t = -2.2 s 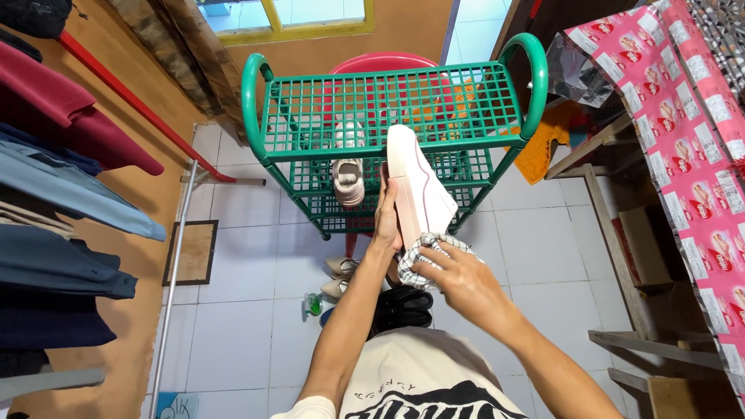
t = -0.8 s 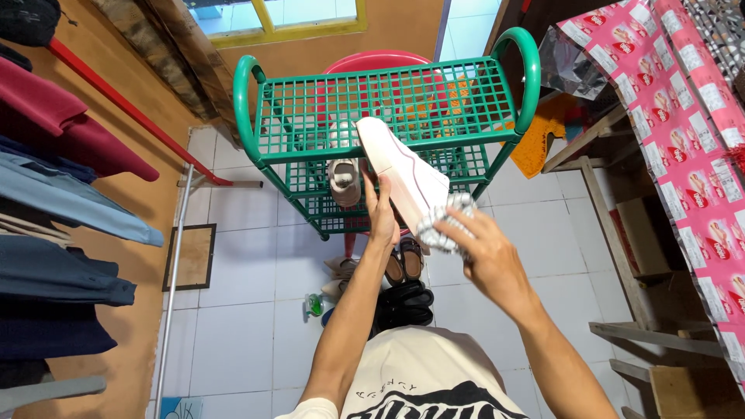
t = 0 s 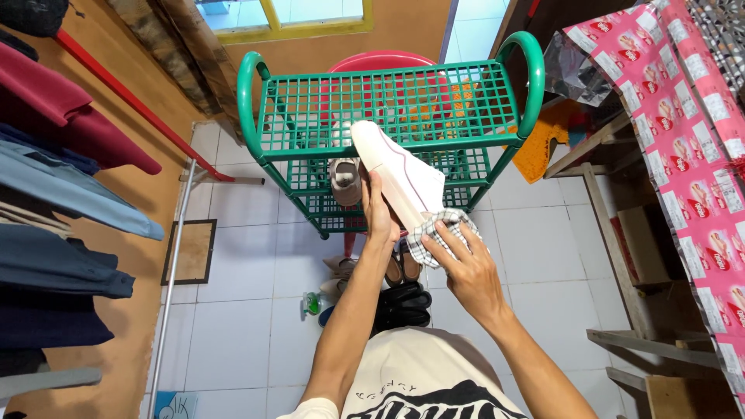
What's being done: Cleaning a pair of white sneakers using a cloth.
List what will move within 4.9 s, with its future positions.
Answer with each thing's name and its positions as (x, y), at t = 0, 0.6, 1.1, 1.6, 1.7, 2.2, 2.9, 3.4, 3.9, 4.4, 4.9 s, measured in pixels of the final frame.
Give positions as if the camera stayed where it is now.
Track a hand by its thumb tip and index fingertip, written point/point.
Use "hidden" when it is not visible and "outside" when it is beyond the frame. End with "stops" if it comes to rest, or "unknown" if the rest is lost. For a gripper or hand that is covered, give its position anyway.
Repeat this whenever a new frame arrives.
white sneaker: (399, 182) (401, 187) (403, 194) (424, 203) (422, 203) (395, 199) (410, 221) (402, 203) (413, 214) (418, 208) (425, 233)
checkered cloth: (440, 235) (450, 247) (460, 238) (476, 183) (459, 190) (449, 250) (424, 195) (442, 239) (454, 184) (439, 229) (430, 190)
left hand: (372, 173)/(371, 158) (363, 176)/(388, 158) (365, 183)/(390, 168) (386, 181)/(436, 174) (386, 182)/(430, 175) (372, 181)/(416, 167) (383, 183)/(423, 173) (369, 177)/(425, 174) (389, 183)/(431, 178) (392, 184)/(437, 186) (402, 193)/(439, 191)
right hand: (455, 264)/(425, 238) (464, 268)/(442, 251) (471, 265)/(451, 242) (480, 208)/(477, 165) (464, 213)/(460, 174) (462, 266)/(442, 236) (443, 228)/(420, 191) (490, 268)/(438, 244) (443, 221)/(428, 201) (465, 264)/(437, 251) (452, 221)/(423, 189)

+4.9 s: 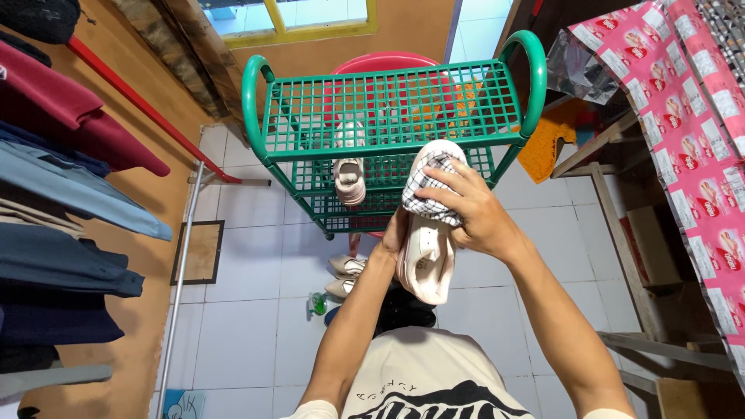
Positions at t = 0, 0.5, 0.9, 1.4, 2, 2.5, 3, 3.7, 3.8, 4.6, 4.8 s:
white sneaker: (427, 233) (427, 227) (428, 224) (421, 226) (414, 217) (425, 210) (424, 225) (426, 204) (423, 204) (415, 218) (407, 219)
checkered cloth: (431, 190) (474, 146) (445, 163) (466, 186) (456, 243) (488, 173) (418, 174) (429, 253) (428, 264) (424, 180) (420, 200)
left hand: (405, 193)/(442, 191) (398, 192)/(452, 205) (399, 190)/(450, 198) (392, 193)/(441, 198) (381, 189)/(427, 185) (383, 187)/(439, 182) (392, 188)/(434, 182) (394, 182)/(435, 180) (390, 181)/(432, 178) (383, 190)/(421, 180) (377, 190)/(416, 181)
right hand: (453, 221)/(424, 188) (487, 176)/(468, 147) (454, 196)/(435, 164) (474, 210)/(466, 175) (457, 262)/(455, 225) (504, 199)/(492, 157) (439, 197)/(411, 175) (422, 281)/(406, 264) (423, 292)/(408, 278) (445, 204)/(420, 170) (440, 226)/(414, 193)

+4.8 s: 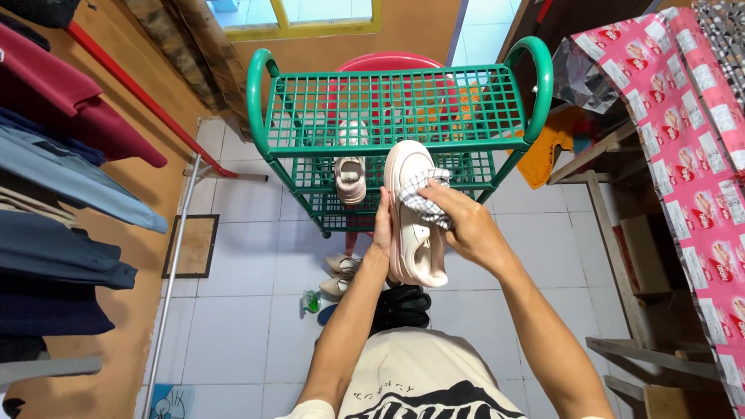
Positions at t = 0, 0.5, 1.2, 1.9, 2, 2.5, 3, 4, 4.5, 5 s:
white sneaker: (411, 216) (409, 203) (410, 210) (400, 194) (399, 194) (402, 192) (436, 227) (407, 197) (397, 207) (389, 214)
checkered cloth: (426, 197) (449, 233) (443, 182) (459, 257) (459, 260) (461, 278) (420, 165) (435, 279) (422, 149) (373, 102)
left hand: (382, 186)/(421, 178) (375, 178)/(425, 173) (375, 181)/(419, 170) (361, 174)/(416, 161) (360, 175)/(409, 159) (360, 172)/(397, 158) (402, 182)/(433, 171) (370, 173)/(406, 163) (355, 186)/(389, 171) (343, 196)/(389, 181)
right hand: (444, 224)/(421, 189) (482, 252)/(443, 219) (459, 202)/(442, 166) (460, 279)/(455, 242) (456, 282)/(455, 245) (489, 300)/(462, 261) (449, 194)/(420, 161) (459, 303)/(423, 294) (437, 169)/(414, 139) (391, 124)/(370, 96)

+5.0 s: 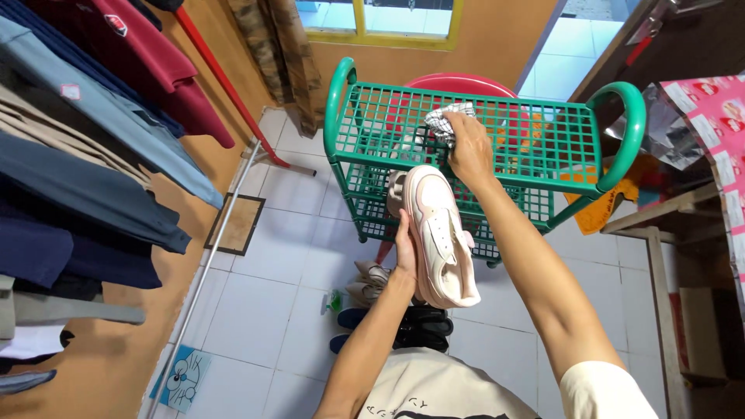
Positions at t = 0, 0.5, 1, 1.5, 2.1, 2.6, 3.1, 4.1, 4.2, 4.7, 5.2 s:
white sneaker: (439, 236) (447, 237) (461, 218) (468, 212) (499, 201) (563, 165) (587, 137) (575, 147) stops
checkered cloth: (448, 123) (444, 134) (452, 141) stops
left hand: (397, 209)/(446, 204) (406, 205)/(463, 204) (424, 191)/(479, 189) (429, 187)/(484, 182) (465, 185)/(499, 183) (518, 201)/(518, 183) (557, 186)/(555, 170) (545, 196)/(543, 181) (539, 199)/(534, 184) (504, 200)/(503, 185) (452, 198)/(453, 188)
right hand: (459, 147)/(445, 116) (448, 156)/(466, 112) (514, 219)/(520, 197) (469, 301)/(502, 257) (494, 276)/(531, 264) (541, 225)/(586, 213) (563, 182)/(606, 170) (554, 191)/(607, 166) (555, 193)/(613, 165) (559, 201)/(618, 175) (544, 203)/(581, 184)

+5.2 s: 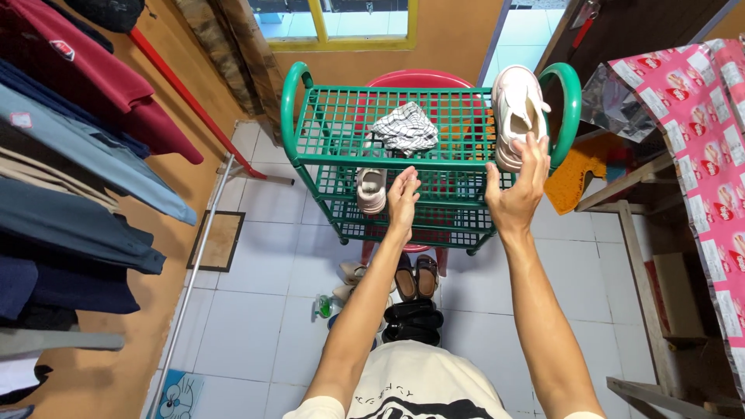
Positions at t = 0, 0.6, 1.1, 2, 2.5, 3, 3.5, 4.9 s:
white sneaker: (371, 179) (371, 179) (371, 179) (374, 178) (371, 208) (348, 222) (349, 212) (392, 215)
checkered cloth: (404, 128) (404, 128) (404, 128) (404, 128) (404, 128) (404, 128) (404, 128) (383, 156)
left hand: (411, 177)/(413, 169) (365, 194)/(369, 186) (347, 206)/(351, 200) (341, 213)/(345, 207) (345, 219)/(365, 219) (314, 222)/(346, 205) (308, 218)/(343, 197) (365, 198)/(397, 190)
right hand: (489, 167)/(516, 143) (408, 191)/(412, 177) (374, 211)/(374, 184) (384, 195)/(386, 187) (399, 237)/(395, 224) (396, 260)/(390, 248) (407, 139)/(421, 114) (408, 186)/(383, 143)

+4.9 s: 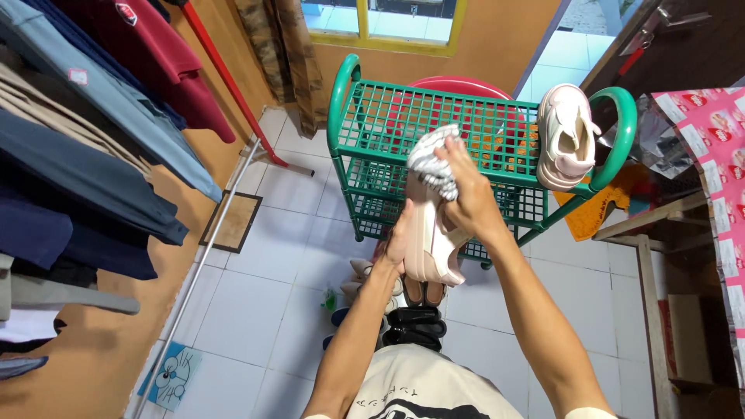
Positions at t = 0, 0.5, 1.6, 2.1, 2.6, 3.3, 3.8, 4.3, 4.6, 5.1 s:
white sneaker: (430, 221) (436, 194) (432, 182) (437, 189) (435, 217) (443, 196) (447, 216) (442, 191) (447, 215) (444, 219)
checkered cloth: (434, 162) (422, 241) (440, 203) (435, 254) (441, 189) (455, 246) (468, 171) (449, 223) (493, 183) (459, 187)
left hand: (408, 201)/(438, 197) (403, 196)/(441, 206) (406, 190)/(439, 189) (407, 187)/(436, 181) (401, 193)/(439, 184) (409, 189)/(450, 185) (421, 204)/(455, 205) (416, 197)/(447, 201) (422, 201)/(454, 200) (421, 200)/(459, 200)
right hand: (456, 195)/(439, 149) (441, 275)/(414, 237) (463, 240)/(435, 198) (464, 271)/(436, 242) (461, 220)/(437, 185) (491, 270)/(457, 234) (475, 195)/(473, 161) (472, 252)/(444, 222) (507, 201)/(496, 171) (482, 221)/(461, 182)

